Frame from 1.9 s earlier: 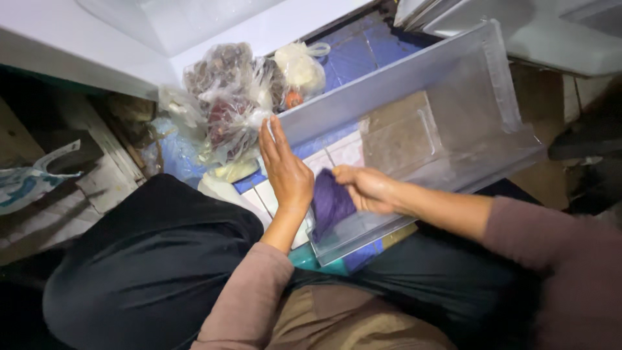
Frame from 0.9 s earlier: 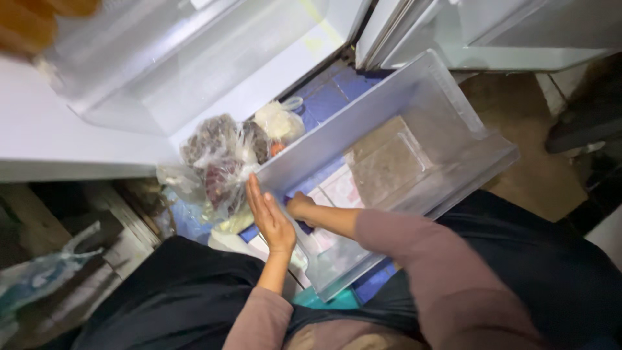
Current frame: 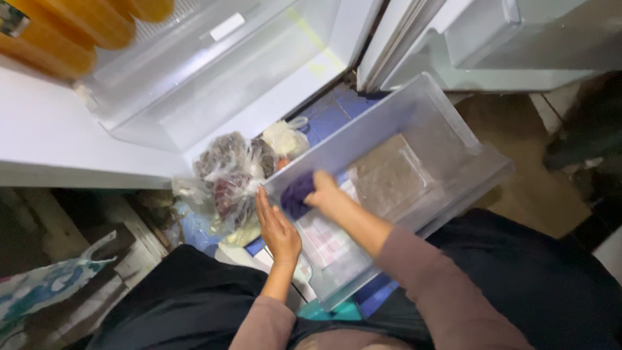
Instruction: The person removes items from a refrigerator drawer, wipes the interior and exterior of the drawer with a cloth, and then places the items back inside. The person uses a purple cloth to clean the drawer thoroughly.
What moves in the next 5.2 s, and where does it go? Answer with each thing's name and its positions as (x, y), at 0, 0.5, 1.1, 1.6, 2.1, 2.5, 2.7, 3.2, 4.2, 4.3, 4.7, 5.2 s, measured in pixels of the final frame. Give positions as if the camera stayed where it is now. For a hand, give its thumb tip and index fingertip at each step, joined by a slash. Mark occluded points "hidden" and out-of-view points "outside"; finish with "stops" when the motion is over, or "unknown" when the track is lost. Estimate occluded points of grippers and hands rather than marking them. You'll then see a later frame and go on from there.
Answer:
clear plastic fridge drawer: (383, 190) (382, 193) (374, 192) (373, 195) (370, 194) (373, 200) (369, 202) (362, 195) (352, 200) (350, 203) (354, 197) (362, 204)
purple cloth: (297, 195) (385, 147) (343, 177) (413, 119) (364, 121) (286, 188) (283, 162) (362, 109) (473, 136) (477, 152) (442, 181) (399, 215)
left hand: (275, 208)/(261, 188) (275, 207)/(259, 187) (276, 204)/(260, 183) (276, 203)/(262, 180) (276, 202)/(260, 180) (280, 211)/(253, 187) (283, 211)/(254, 188) (273, 208)/(249, 183) (271, 212)/(248, 190) (271, 214)/(245, 192) (270, 216)/(241, 192) (273, 225)/(243, 201)
right hand: (309, 165)/(309, 162) (377, 135)/(396, 138) (352, 147)/(354, 140) (393, 115)/(410, 100) (331, 136)/(343, 111) (285, 183)/(276, 175) (276, 190)/(273, 189) (362, 101)/(366, 91) (502, 135)/(497, 127) (493, 144)/(492, 137) (384, 220)/(389, 223) (401, 205)/(409, 206)

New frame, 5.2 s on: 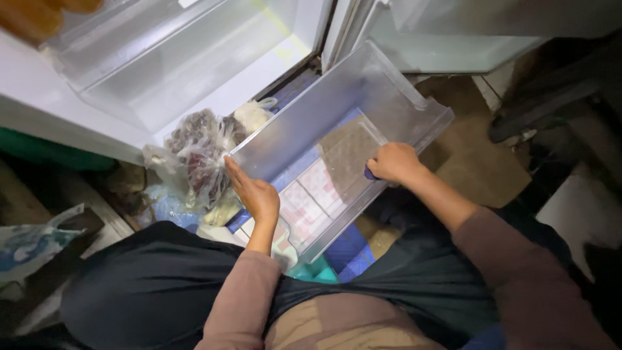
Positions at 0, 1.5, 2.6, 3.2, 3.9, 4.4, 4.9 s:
clear plastic fridge drawer: (337, 158) (340, 142) (346, 150) (348, 145) (350, 141) (353, 144) (353, 147)
purple cloth: (370, 172) (389, 150) (364, 116) (374, 169) (282, 185) (323, 188) (304, 189)
left hand: (254, 181)/(225, 156) (257, 184)/(231, 158) (267, 192)/(264, 170) (267, 190)/(269, 176) (269, 185)/(273, 175) stops
right hand: (371, 163)/(379, 164) (395, 154)/(393, 154) (370, 126)/(363, 120) (376, 170)/(373, 169) (286, 184)/(293, 182) (323, 205)/(327, 203) (310, 197)/(302, 187)

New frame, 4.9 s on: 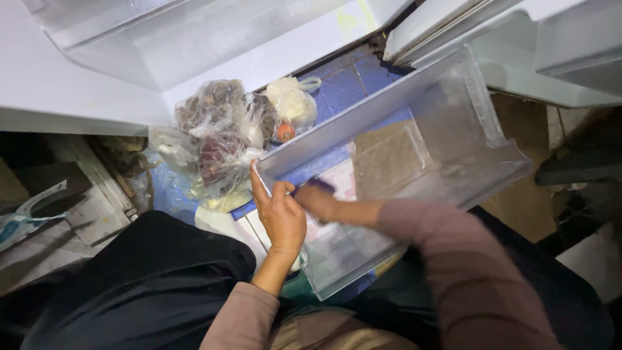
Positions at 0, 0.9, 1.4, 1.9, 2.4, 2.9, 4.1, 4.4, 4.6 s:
clear plastic fridge drawer: (389, 175) (390, 171) (389, 171) (386, 176) (375, 182) (372, 168) (380, 228) (387, 218) (399, 212)
purple cloth: (316, 190) (428, 152) (373, 206) (325, 238) (331, 243) (453, 175) (496, 166) (437, 149) (379, 212)
left hand: (285, 196)/(291, 189) (285, 196)/(290, 191) (285, 195)/(291, 191) (284, 193)/(289, 191) (282, 186)/(284, 175) (345, 257)/(353, 221) (341, 265)/(345, 219) (332, 229)/(336, 193) (344, 222)/(347, 187)
right hand: (320, 199)/(314, 186) (402, 139)/(405, 139) (361, 209)/(362, 207) (312, 235)/(313, 234) (349, 240)/(322, 239) (475, 181)/(458, 160) (491, 165)/(496, 168) (439, 162)/(452, 149) (383, 215)/(391, 209)

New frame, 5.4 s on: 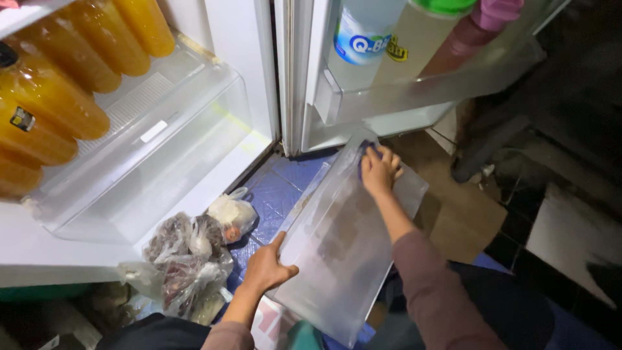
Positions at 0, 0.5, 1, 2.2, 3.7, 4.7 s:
clear plastic fridge drawer: (340, 233) (342, 236) (345, 226) (340, 227) (347, 234) (437, 246)
purple cloth: (367, 157) (333, 196) (322, 271) (361, 143) (411, 227) (523, 288)
left hand: (292, 270)/(280, 233) (296, 240)/(286, 232) (295, 240)/(286, 231) (293, 238)/(281, 230) (326, 213)/(303, 196) (383, 259)/(374, 211)
right hand: (364, 159)/(367, 150) (334, 203)/(333, 193) (337, 283)/(332, 275) (359, 150)/(360, 143) (421, 210)/(413, 211) (520, 274)/(535, 266)

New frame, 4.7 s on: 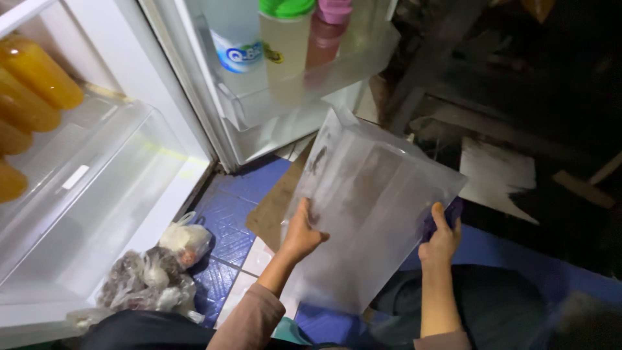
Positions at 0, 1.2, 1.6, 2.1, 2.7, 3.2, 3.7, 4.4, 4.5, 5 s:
clear plastic fridge drawer: (367, 209) (349, 221) (343, 216) (345, 217) (342, 215) (344, 216) (341, 227) (342, 216) (344, 215) (335, 227)
purple cloth: (443, 218) (320, 201) (379, 214) (344, 140) (399, 184) (348, 210) (290, 196) (327, 214) (378, 202) (408, 206)
left hand: (327, 237)/(308, 199) (287, 207)/(284, 220) (280, 216)/(279, 227) (280, 222)/(281, 224) (280, 222)/(279, 228) (274, 223)/(277, 225) (279, 223)/(279, 226) (278, 221)/(277, 226) (281, 222)/(280, 226) (310, 163)/(305, 171)
right hand: (435, 207)/(447, 197) (328, 207)/(324, 193) (375, 224)/(376, 211) (343, 138)/(346, 133) (399, 194)/(400, 185) (360, 229)/(353, 217) (300, 202)/(305, 195) (340, 220)/(339, 212) (386, 213)/(387, 204) (411, 200)/(404, 200)

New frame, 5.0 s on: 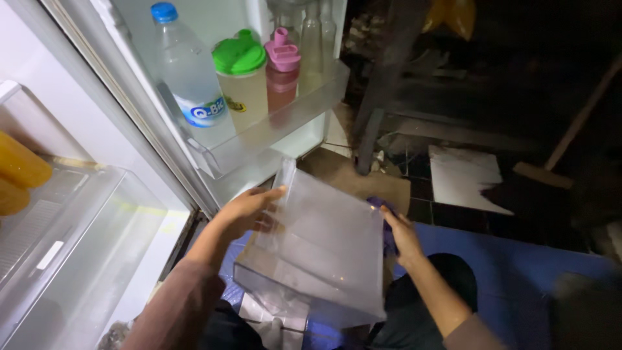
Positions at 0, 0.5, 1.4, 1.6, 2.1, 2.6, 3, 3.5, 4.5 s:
clear plastic fridge drawer: (316, 248) (323, 274) (307, 261) (305, 256) (303, 247) (302, 246) (307, 245) (308, 254) (325, 247)
purple cloth: (383, 216) (388, 254) (282, 214) (320, 187) (306, 192) (318, 221) (351, 201) (330, 280) (389, 239)
left hand: (280, 191)/(278, 199) (300, 240)/(283, 236) (263, 258)/(240, 266) (262, 258)/(240, 267) (256, 268)/(242, 264) (255, 271)/(239, 259) (257, 265)/(245, 257) (261, 259)/(241, 268) (329, 223)/(336, 207)
right hand: (385, 210)/(379, 211) (382, 252)/(382, 240) (292, 219)/(290, 212) (316, 177)/(319, 176) (308, 186)/(309, 180) (327, 225)/(325, 214) (348, 192)/(350, 196) (349, 299)/(343, 281) (380, 220)/(370, 217)

